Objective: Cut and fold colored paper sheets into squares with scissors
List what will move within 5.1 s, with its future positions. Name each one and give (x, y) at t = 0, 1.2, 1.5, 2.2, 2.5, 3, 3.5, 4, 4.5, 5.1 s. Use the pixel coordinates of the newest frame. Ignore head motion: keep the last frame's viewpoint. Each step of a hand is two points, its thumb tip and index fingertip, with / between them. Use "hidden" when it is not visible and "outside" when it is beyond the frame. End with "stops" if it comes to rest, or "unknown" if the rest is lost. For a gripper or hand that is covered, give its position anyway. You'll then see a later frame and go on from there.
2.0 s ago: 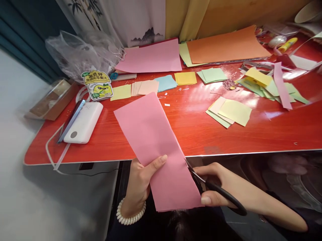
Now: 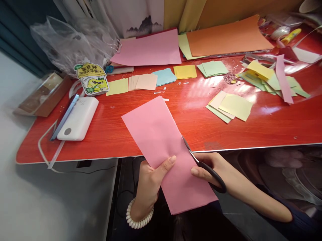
folded pink paper sheet: (168, 155) (169, 158) (170, 159) (172, 162) (173, 163) (174, 165) (175, 166) (176, 167) (178, 168) (179, 169)
black-handled scissors: (200, 163) (199, 163) (200, 162) (199, 160) (199, 160) (199, 159) (199, 156) stops
left hand: (173, 157)/(177, 162) (175, 157)/(176, 158) (176, 158)/(178, 158) (177, 159)/(178, 155) (179, 160)/(179, 153) (179, 160)/(180, 157) (180, 160)/(180, 152) (180, 162)/(180, 152) (183, 163)/(182, 155) (186, 163)/(184, 154)
right hand: (184, 171)/(192, 178) (184, 170)/(196, 178) (184, 170)/(198, 177) (182, 167)/(200, 175) (182, 167)/(195, 172) (182, 165)/(199, 172) (182, 164)/(199, 167) (182, 161)/(205, 167) (183, 160)/(205, 165) (185, 160)/(204, 167)

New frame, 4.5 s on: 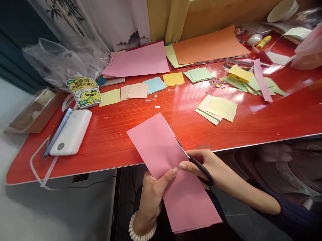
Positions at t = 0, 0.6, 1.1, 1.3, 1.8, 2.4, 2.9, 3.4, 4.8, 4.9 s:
folded pink paper sheet: (172, 173) (173, 175) (176, 177) (175, 177) (176, 177) (178, 180) (180, 181) (181, 181) (184, 183) (185, 184)
black-handled scissors: (191, 159) (192, 159) (193, 157) (192, 156) (192, 153) (192, 152) (193, 151) (194, 150) (195, 148) (195, 148)
left hand: (176, 168)/(176, 160) (180, 168)/(177, 159) (182, 168)/(177, 156) (183, 170)/(177, 156) (182, 169)/(172, 151) (184, 170)/(175, 154) (186, 172)/(180, 159) (188, 173)/(181, 162) (191, 177)/(187, 170) (192, 177)/(188, 170)
right hand: (175, 166)/(197, 169) (177, 165)/(196, 170) (176, 165)/(201, 167) (176, 165)/(201, 166) (175, 161)/(200, 162) (176, 161)/(200, 162) (176, 157)/(200, 160) (177, 156)/(202, 159) stops

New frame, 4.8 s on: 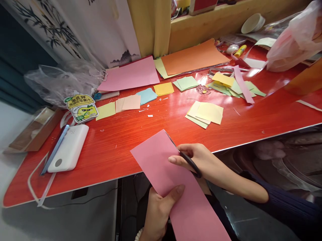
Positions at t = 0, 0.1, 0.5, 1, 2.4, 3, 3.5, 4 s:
folded pink paper sheet: (178, 189) (179, 190) (179, 189) (178, 188) (154, 187) (154, 167) (161, 164) (168, 161)
black-handled scissors: (182, 154) (182, 154) (181, 152) (182, 150) (164, 118) stops
thin pink paper strip: hidden hidden hidden hidden (173, 174) (173, 174) (173, 174) (91, 178)
left hand: (183, 182)/(180, 176) (184, 182)/(182, 176) (185, 184)/(183, 176) (185, 183)/(185, 177) (162, 184)/(167, 180) (157, 186)/(160, 181) (175, 173)/(190, 163) (94, 172)/(98, 157)
right hand: (167, 161)/(191, 160) (168, 161)/(191, 161) (169, 159)/(192, 160) (168, 155)/(190, 158) (146, 143)/(149, 151) (161, 115)/(155, 117) unknown

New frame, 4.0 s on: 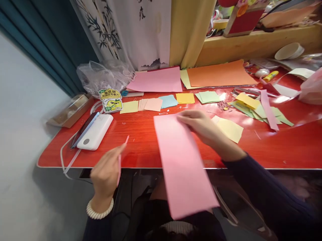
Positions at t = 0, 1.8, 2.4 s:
folded pink paper sheet: (183, 164) (133, 151) (142, 174)
left hand: (118, 155)/(126, 143) (105, 159)/(105, 154) (112, 176)/(113, 173)

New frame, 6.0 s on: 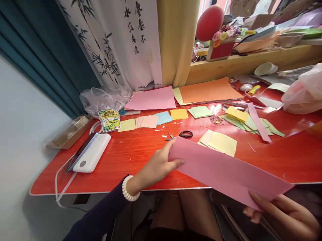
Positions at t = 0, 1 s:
folded pink paper sheet: (226, 174) (196, 168)
left hand: (187, 159)/(183, 144) (165, 163)/(168, 160)
right hand: (246, 190)/(242, 196) (224, 173)/(223, 177)

